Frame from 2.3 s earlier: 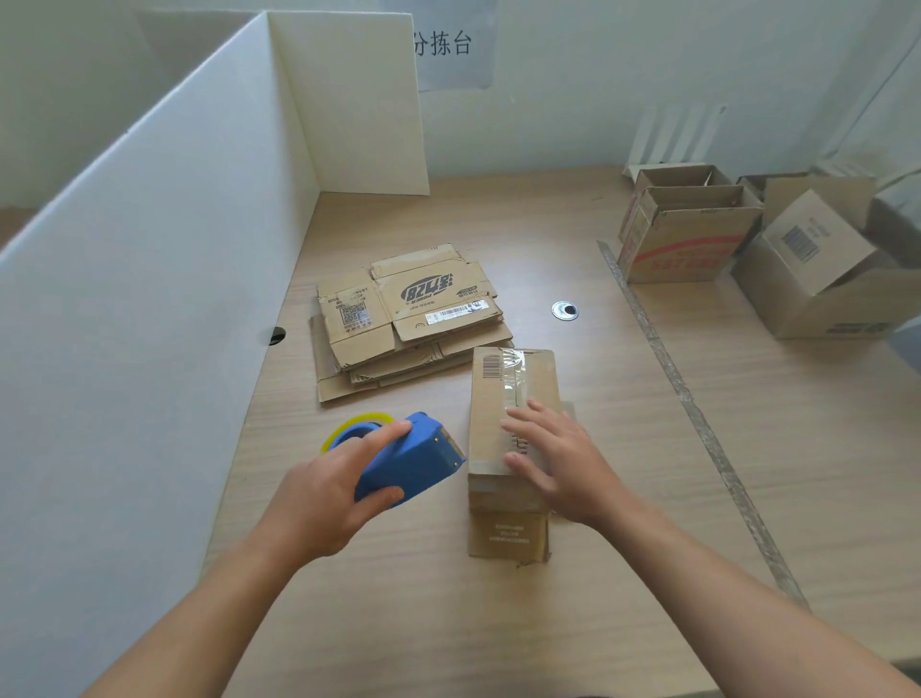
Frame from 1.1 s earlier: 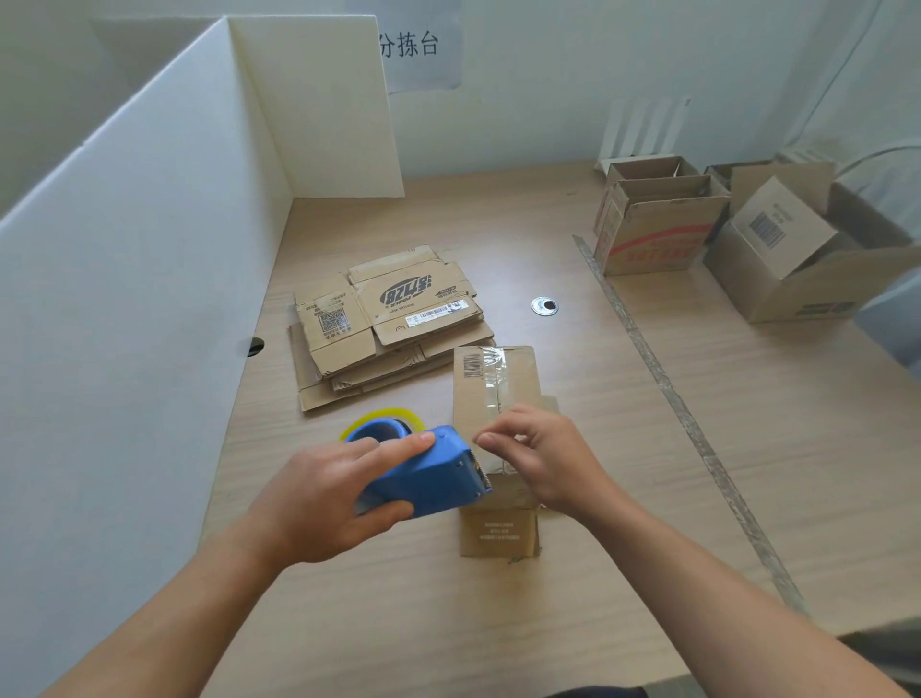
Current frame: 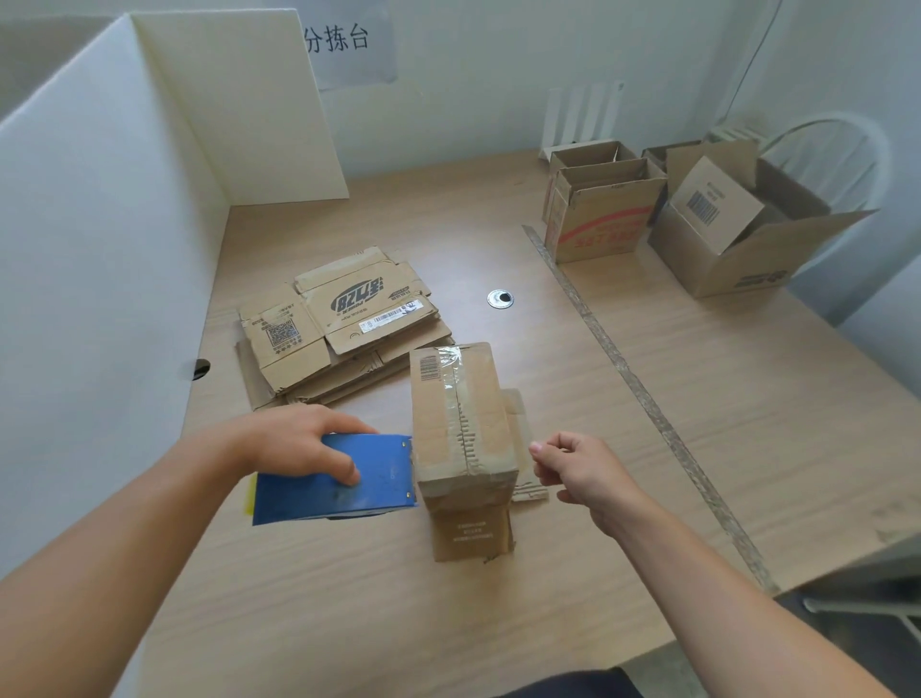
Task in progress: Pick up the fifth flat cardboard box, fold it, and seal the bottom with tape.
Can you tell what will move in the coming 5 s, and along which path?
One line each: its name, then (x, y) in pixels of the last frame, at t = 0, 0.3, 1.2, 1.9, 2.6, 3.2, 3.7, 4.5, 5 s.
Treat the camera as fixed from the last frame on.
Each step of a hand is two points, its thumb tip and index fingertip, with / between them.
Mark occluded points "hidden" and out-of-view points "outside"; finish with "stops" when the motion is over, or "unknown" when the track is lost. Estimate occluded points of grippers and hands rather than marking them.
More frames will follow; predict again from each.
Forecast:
blue tape dispenser with yellow roll: (334, 478) (333, 471) (346, 472) (349, 474) (352, 493) (341, 496) (308, 505) (340, 498) (372, 499)
small brown cardboard box: (465, 439) (465, 439) (465, 439) (463, 437) (453, 430) (441, 424) (430, 424) stops
left hand: (358, 476)/(387, 443) (360, 465)/(384, 436) (374, 466)/(397, 433) (379, 467)/(401, 432) (368, 484)/(388, 439) (352, 489)/(375, 444) (313, 489)/(346, 457) (352, 484)/(366, 457) (372, 463)/(372, 457)
right hand: (529, 444)/(542, 458) (527, 447)/(537, 460) (524, 467)/(523, 477) (512, 465)/(519, 461) (445, 492)/(438, 439) (420, 478)/(414, 433) (418, 475)/(409, 432) (418, 462)/(404, 436) (417, 461)/(402, 434)

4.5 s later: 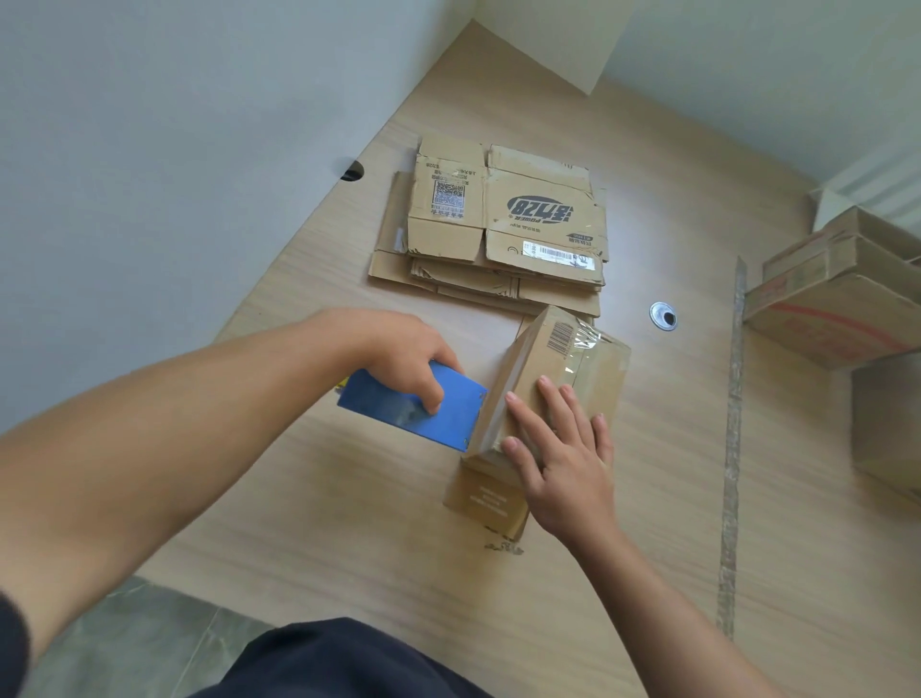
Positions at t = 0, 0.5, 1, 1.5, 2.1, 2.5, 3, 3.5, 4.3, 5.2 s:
blue tape dispenser with yellow roll: (413, 403) (441, 427) (379, 412) (371, 416) (368, 427) stops
small brown cardboard box: (547, 410) (549, 416) (545, 429) (543, 465) (564, 476) (572, 488) (560, 481) (567, 484) (603, 482) (570, 437)
left hand: (438, 407)/(461, 386) (470, 402)/(468, 392) (405, 431)/(417, 373) (399, 446)/(415, 387) (509, 435)/(503, 413) (506, 415)/(525, 420) (525, 447)/(492, 394) (505, 395)/(525, 396) (608, 466)/(562, 398) (554, 455)/(545, 396)
right hand: (513, 437)/(508, 395) (513, 436)/(508, 391) (517, 449)/(515, 402) (559, 451)/(567, 414) (618, 448)/(654, 416) (643, 443)/(639, 420) (615, 447)/(638, 407) (646, 449)/(650, 443) (642, 508)/(663, 464) (603, 449)/(615, 413)

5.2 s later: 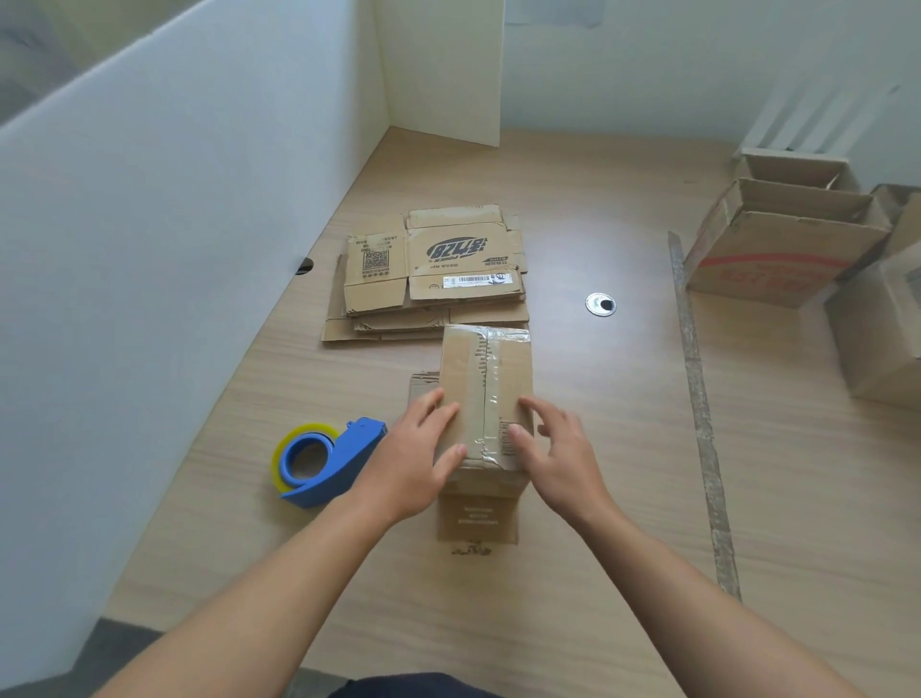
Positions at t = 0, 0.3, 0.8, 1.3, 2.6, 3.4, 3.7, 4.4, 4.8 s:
blue tape dispenser with yellow roll: (327, 463) (327, 463) (327, 463) (332, 452) (325, 426) (397, 448) (412, 462) (410, 480) (349, 456)
left hand: (463, 441)/(451, 393) (463, 441)/(451, 393) (462, 442)/(448, 392) (365, 459)/(354, 418) (325, 458)/(332, 396) (376, 487)/(408, 416) (383, 504)/(427, 420) (386, 502)/(450, 425) (394, 463)/(420, 432)
right hand: (512, 427)/(522, 393) (519, 319)/(527, 316) (528, 347)/(516, 333) (488, 407)/(489, 390) (465, 409)/(460, 377) (456, 420)/(444, 418) (470, 424)/(468, 433) (501, 448)/(503, 460) (566, 452)/(568, 462)

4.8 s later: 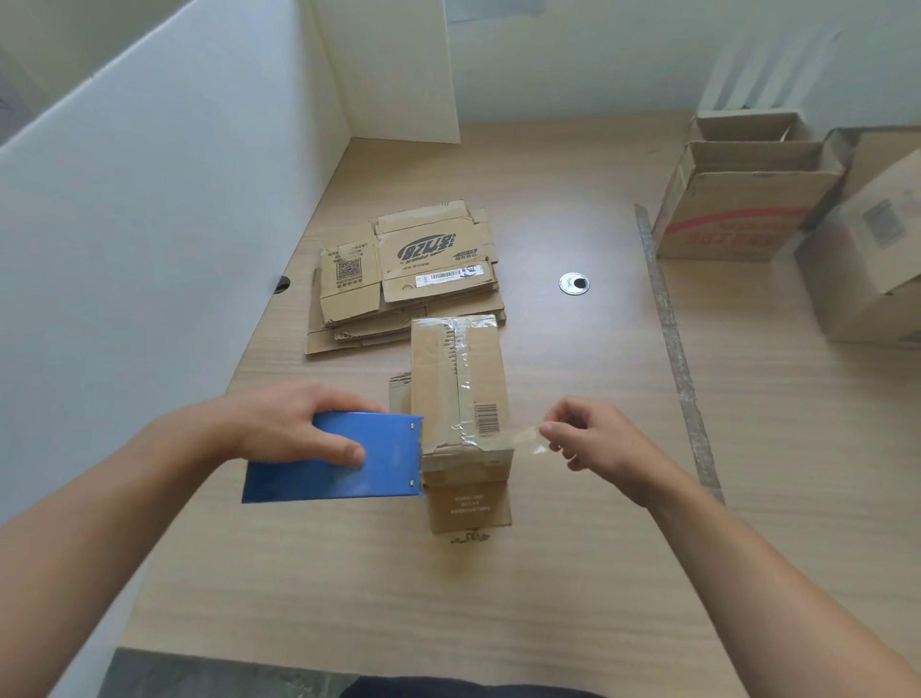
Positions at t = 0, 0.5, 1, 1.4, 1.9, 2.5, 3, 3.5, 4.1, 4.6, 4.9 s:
blue tape dispenser with yellow roll: (332, 459) (345, 445) (347, 448) (346, 447) (346, 446) (347, 445) (349, 446) (348, 445) (348, 447) (300, 449) (301, 453)
left hand: (369, 458)/(393, 425) (377, 439)/(391, 434) (379, 441)/(393, 434) (379, 441)/(396, 432) (380, 443)/(397, 429) (378, 441)/(396, 431) (381, 441)/(398, 427) (378, 437)/(397, 424) (380, 443)/(400, 426) (328, 445)/(357, 431) (334, 449)/(355, 431)
right hand: (543, 428)/(546, 438) (525, 437)/(532, 447) (510, 445)/(516, 461) (509, 457)/(504, 477) (501, 459)/(510, 461) (490, 459)/(519, 461) (468, 467)/(449, 400) (506, 449)/(479, 403) (447, 452)/(436, 414) (453, 442)/(439, 412) (451, 442)/(439, 411)

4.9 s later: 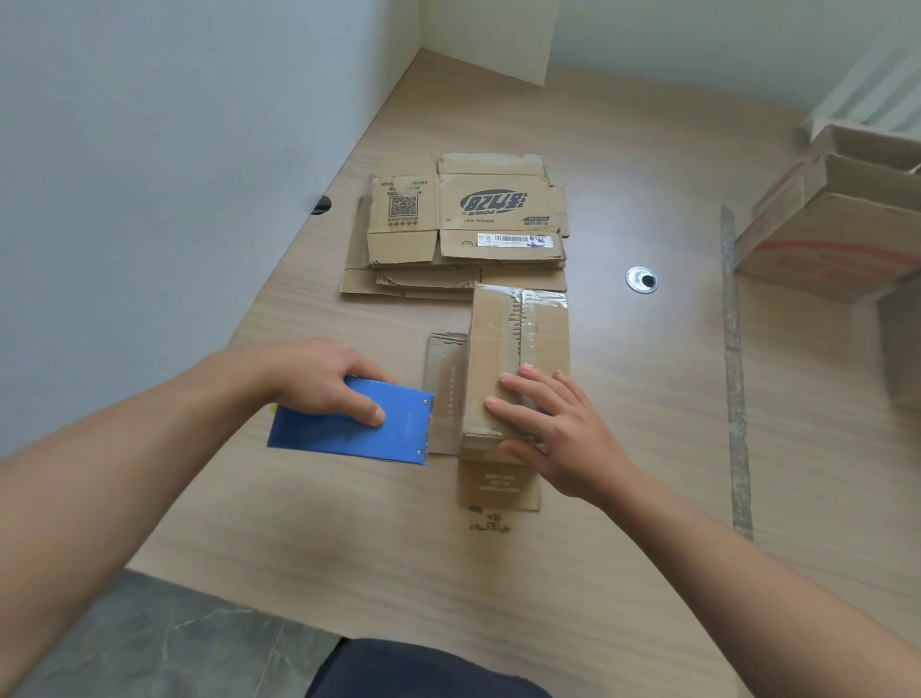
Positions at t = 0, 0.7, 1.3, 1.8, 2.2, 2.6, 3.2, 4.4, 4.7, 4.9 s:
blue tape dispenser with yellow roll: (350, 420) (389, 426) (398, 448) (329, 412) (330, 417) (330, 426) stops
small brown cardboard box: (514, 386) (510, 386) (506, 386) (501, 391) (507, 386) (512, 388) (512, 393) (527, 394) (530, 393) (533, 390)
left hand: (380, 418)/(405, 402) (423, 418)/(424, 415) (427, 438)/(410, 430) (358, 423)/(345, 368) (366, 438)/(350, 380) (457, 448)/(458, 414) (449, 445)/(454, 421) (491, 379)/(499, 344) (507, 363)/(500, 339) (497, 369)/(490, 341)
right hand: (504, 435)/(494, 396) (501, 438)/(490, 398) (498, 442)/(487, 399) (491, 436)/(483, 397) (511, 432)/(506, 394) (518, 438)/(515, 398) (519, 439)/(512, 402) (567, 404)/(566, 355) (563, 397)/(564, 353) (561, 394)/(562, 352)

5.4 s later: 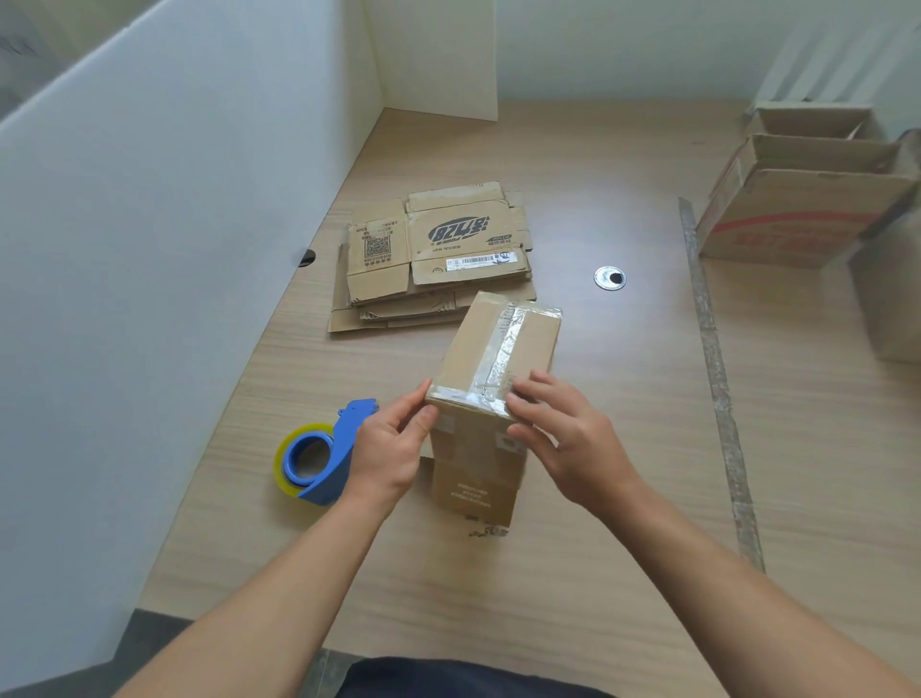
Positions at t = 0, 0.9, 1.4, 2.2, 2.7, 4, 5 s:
small brown cardboard box: (489, 396) (491, 410) (506, 425) (511, 432) (508, 427) (531, 389) (530, 415)
left hand: (430, 410)/(428, 382) (441, 419)/(444, 408) (464, 420)/(415, 379) (453, 416)/(430, 375) (451, 407)/(417, 374) (468, 385)/(441, 355) (473, 447)/(447, 403)
right hand: (513, 426)/(510, 402) (522, 364)/(547, 329) (567, 371)/(564, 380) (567, 372)/(558, 367) (570, 367)/(572, 352) (615, 371)/(597, 368) (658, 383)/(615, 378)

